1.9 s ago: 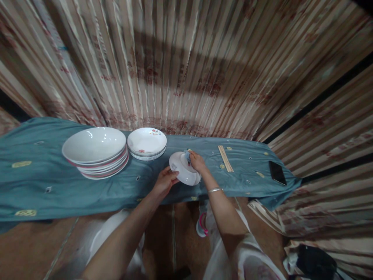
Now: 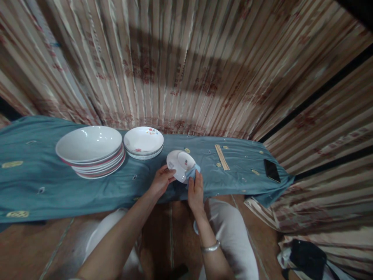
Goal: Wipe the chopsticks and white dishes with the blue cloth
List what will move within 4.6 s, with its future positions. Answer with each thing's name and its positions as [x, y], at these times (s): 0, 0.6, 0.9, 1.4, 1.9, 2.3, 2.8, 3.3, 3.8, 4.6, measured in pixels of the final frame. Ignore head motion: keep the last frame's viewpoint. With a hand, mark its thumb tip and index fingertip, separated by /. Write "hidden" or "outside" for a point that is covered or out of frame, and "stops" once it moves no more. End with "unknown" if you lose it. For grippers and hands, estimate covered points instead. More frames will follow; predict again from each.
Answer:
blue cloth: [193, 172] [184, 175] [183, 174] [182, 170] [178, 163] [174, 156] [179, 149] [182, 148] [174, 150] [186, 154]
right hand: [191, 178]/[195, 170] [177, 187]/[182, 173] [175, 185]/[179, 171] [175, 180]/[174, 168] [171, 173]/[167, 165] [168, 165]/[164, 161] [167, 156]/[166, 158] [170, 152]/[170, 155] [177, 149]/[175, 152] [187, 153]/[187, 151]

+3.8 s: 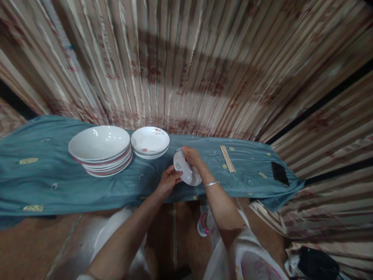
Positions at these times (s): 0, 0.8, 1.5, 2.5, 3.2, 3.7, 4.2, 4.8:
small white floral dish: [186, 169] [188, 167] [188, 167] [190, 164] [189, 164] [188, 166] [193, 164] [206, 162]
blue cloth: [180, 150] [192, 155] [199, 163] [188, 168] [187, 159] [193, 156] [199, 160] [211, 168]
left hand: [185, 172]/[182, 167] [185, 172]/[182, 167] [186, 171]/[183, 166] [186, 172]/[184, 167] [186, 172]/[183, 168] [187, 172]/[183, 167] [193, 169]/[189, 164] [208, 177]/[209, 172]
right hand: [183, 149]/[180, 152] [193, 153]/[193, 151] [199, 165]/[200, 161] [184, 179]/[189, 167] [186, 167]/[187, 158] [192, 163]/[191, 157] [201, 169]/[197, 162] [213, 173]/[208, 169]

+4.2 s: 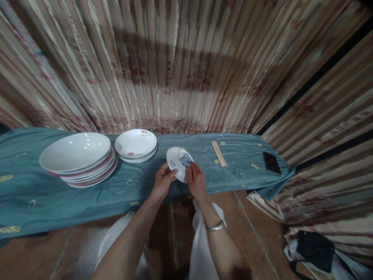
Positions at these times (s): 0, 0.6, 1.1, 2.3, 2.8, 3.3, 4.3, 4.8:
small white floral dish: [180, 164] [193, 161] [196, 162] [198, 162] [199, 153] [199, 146] [200, 143] [200, 143]
blue cloth: [186, 159] [200, 166] [204, 182] [202, 183] [203, 174] [202, 163] [205, 159] [205, 159]
left hand: [179, 170]/[176, 164] [196, 176]/[196, 170] [196, 181]/[201, 176] [190, 170]/[187, 166] [194, 160]/[189, 155] [195, 152]/[189, 147] [198, 152]/[190, 145] [198, 154]/[193, 146]
right hand: [189, 168]/[186, 162] [201, 171]/[197, 167] [211, 169]/[203, 177] [211, 167]/[202, 170] [210, 159]/[206, 165] [210, 153]/[208, 157] stops

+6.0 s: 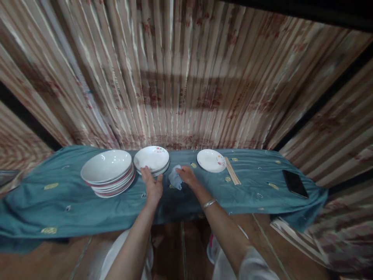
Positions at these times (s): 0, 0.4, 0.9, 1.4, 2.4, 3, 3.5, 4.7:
white floral dish: [152, 159] [151, 160] [152, 159] [153, 161] [183, 170] [184, 175] [189, 183] [189, 181]
blue cloth: [175, 178] [170, 172] [171, 172] [171, 171] [195, 196] [201, 194] [204, 172] [189, 190]
left hand: [162, 173]/[146, 165] [157, 174]/[142, 168] [157, 175]/[144, 167] [158, 175]/[145, 167] [172, 181]/[172, 176] [174, 183]/[174, 180] [180, 187]/[180, 186] [179, 183]/[175, 176]
right hand: [176, 169]/[179, 175] [164, 161]/[170, 163] [166, 163]/[169, 163] [168, 159]/[171, 163] [200, 179]/[204, 190] [204, 179]/[208, 191] [205, 178]/[203, 176] [193, 195]/[191, 197]

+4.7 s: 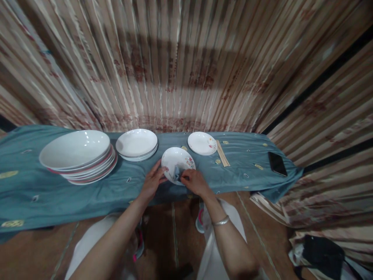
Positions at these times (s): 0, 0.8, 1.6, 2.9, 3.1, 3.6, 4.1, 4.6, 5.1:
blue cloth: [178, 173] [163, 173] [163, 162] [179, 156] [180, 156] [182, 160] [182, 165] [181, 172] [175, 175]
right hand: [182, 178]/[180, 180] [167, 175]/[160, 177] [166, 168]/[161, 162] [176, 167]/[178, 158] [178, 167]/[180, 158] [181, 169]/[182, 161] [184, 169]/[183, 168] [186, 175]/[183, 173] [181, 180]/[177, 178]

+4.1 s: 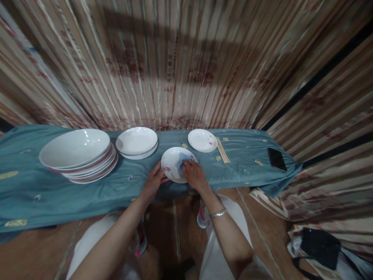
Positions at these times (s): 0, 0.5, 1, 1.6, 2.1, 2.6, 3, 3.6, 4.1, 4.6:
blue cloth: [183, 163] [182, 170] [176, 173] [170, 176] [165, 170] [165, 162] [171, 157] [182, 155] [183, 164] [183, 171]
right hand: [184, 167]/[183, 165] [187, 172]/[184, 171] [182, 177]/[177, 176] [173, 177]/[168, 176] [171, 173]/[165, 173] [169, 170]/[163, 163] [169, 166]/[170, 156] [177, 166]/[180, 157] [187, 168]/[183, 167] [189, 168]/[189, 171]

